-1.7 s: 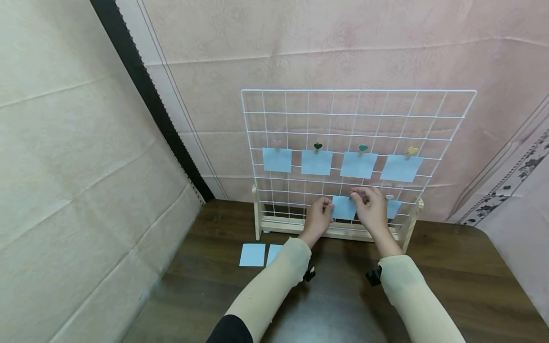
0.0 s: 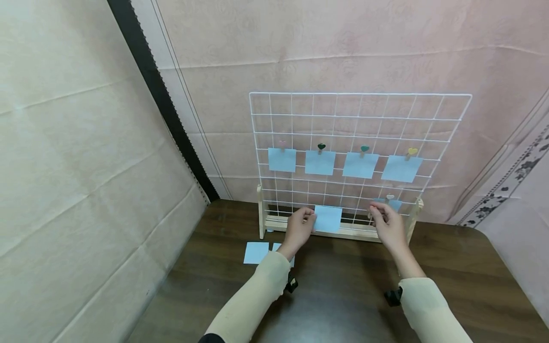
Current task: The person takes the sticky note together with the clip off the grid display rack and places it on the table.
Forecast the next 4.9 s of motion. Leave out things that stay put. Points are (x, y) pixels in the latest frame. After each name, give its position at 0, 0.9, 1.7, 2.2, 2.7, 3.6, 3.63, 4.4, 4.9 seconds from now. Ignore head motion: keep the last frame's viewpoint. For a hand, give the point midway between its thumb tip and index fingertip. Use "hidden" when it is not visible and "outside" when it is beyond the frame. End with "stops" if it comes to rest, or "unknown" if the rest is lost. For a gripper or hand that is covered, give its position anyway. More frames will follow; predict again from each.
light blue sticky note: (328, 219) (320, 235) (312, 242) (311, 250) (312, 257) (310, 256) stops
orange heart clip: (371, 212) (391, 235) (409, 251) (414, 260) (416, 266) (420, 271) stops
left hand: (314, 214) (306, 228) (300, 237) (298, 240) (300, 248) (295, 254) (295, 254) (300, 252) (301, 252)
right hand: (369, 205) (390, 228) (409, 246) (415, 254) (415, 260) (416, 267) (416, 267) (412, 249) (400, 236)

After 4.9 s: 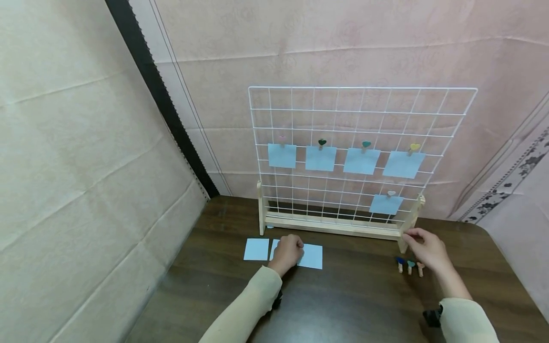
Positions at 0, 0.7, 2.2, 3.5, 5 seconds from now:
left hand: (301, 249) (316, 242) (356, 217) (371, 207) (369, 212)
right hand: (401, 233) (399, 214) (400, 196) (389, 189) (394, 192)

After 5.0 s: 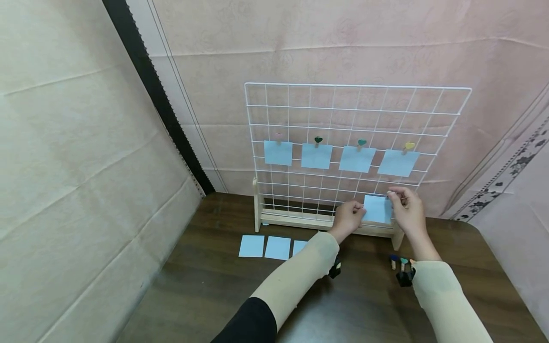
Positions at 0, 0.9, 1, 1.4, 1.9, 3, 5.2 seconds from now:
light blue sticky note: (377, 210) (355, 212) (353, 213) (348, 214) (346, 223) (338, 239) (333, 253)
white heart clip: (389, 195) (398, 209) (397, 211) (401, 216) (407, 226) (417, 247) hidden
left hand: (364, 209) (342, 213) (340, 213) (336, 215) (333, 223) (326, 238) (320, 256)
right hand: (388, 190) (397, 203) (397, 204) (401, 209) (406, 219) (418, 243) unknown

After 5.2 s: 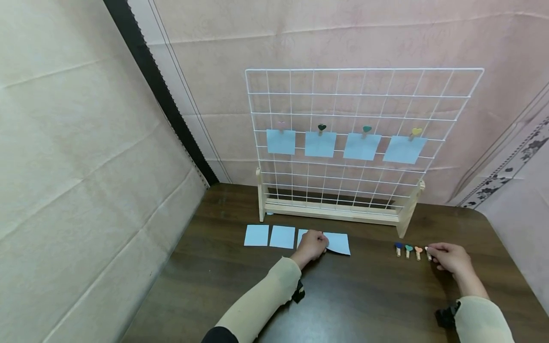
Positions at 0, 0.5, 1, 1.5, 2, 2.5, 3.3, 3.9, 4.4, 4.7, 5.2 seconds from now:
left hand: (324, 245) (327, 241) (316, 239) (302, 234) (290, 226) (282, 217) (272, 207) (269, 194) (270, 183) (271, 175) (270, 165)

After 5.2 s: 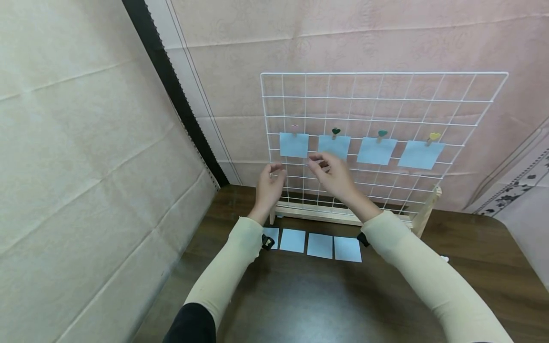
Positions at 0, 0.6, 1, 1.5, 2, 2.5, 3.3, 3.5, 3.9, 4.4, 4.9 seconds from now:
light blue sticky note: (294, 145) (294, 145) (294, 145) (294, 145) (292, 147) (291, 149) (286, 156) (285, 160) (284, 170) (278, 179) (270, 185)
pink heart clip: (294, 131) (294, 131) (294, 131) (294, 129) (294, 130) (297, 131) (303, 140) (306, 147) (313, 157) (323, 170) (333, 178)
left hand: (282, 167) (280, 157) (279, 152) (282, 150) (282, 152) (281, 155) (273, 163) (273, 166) (273, 175) (266, 183) (258, 189)
right hand: (306, 160) (301, 138) (298, 126) (291, 125) (291, 127) (294, 126) (301, 136) (303, 142) (311, 152) (319, 164) (329, 173)

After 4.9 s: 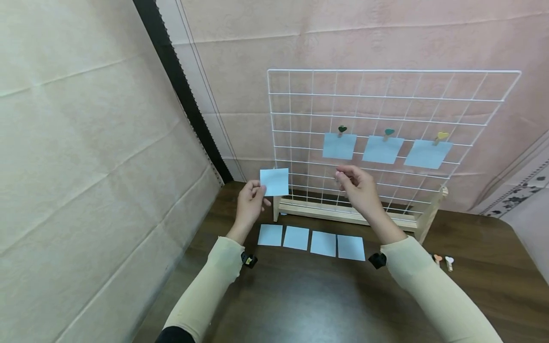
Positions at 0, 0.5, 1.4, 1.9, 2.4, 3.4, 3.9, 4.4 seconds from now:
light blue sticky note: (274, 182) (272, 191) (267, 200) (264, 208) (264, 215) (261, 231) (260, 237) (263, 246)
pink heart clip: (338, 176) (355, 188) (388, 202) (402, 217) (412, 234) (418, 256) (420, 263) (418, 268)
left hand: (262, 186) (260, 193) (254, 202) (252, 209) (252, 217) (249, 233) (249, 238) (251, 245)
right hand: (334, 171) (354, 181) (386, 196) (401, 212) (410, 229) (417, 251) (417, 259) (417, 263)

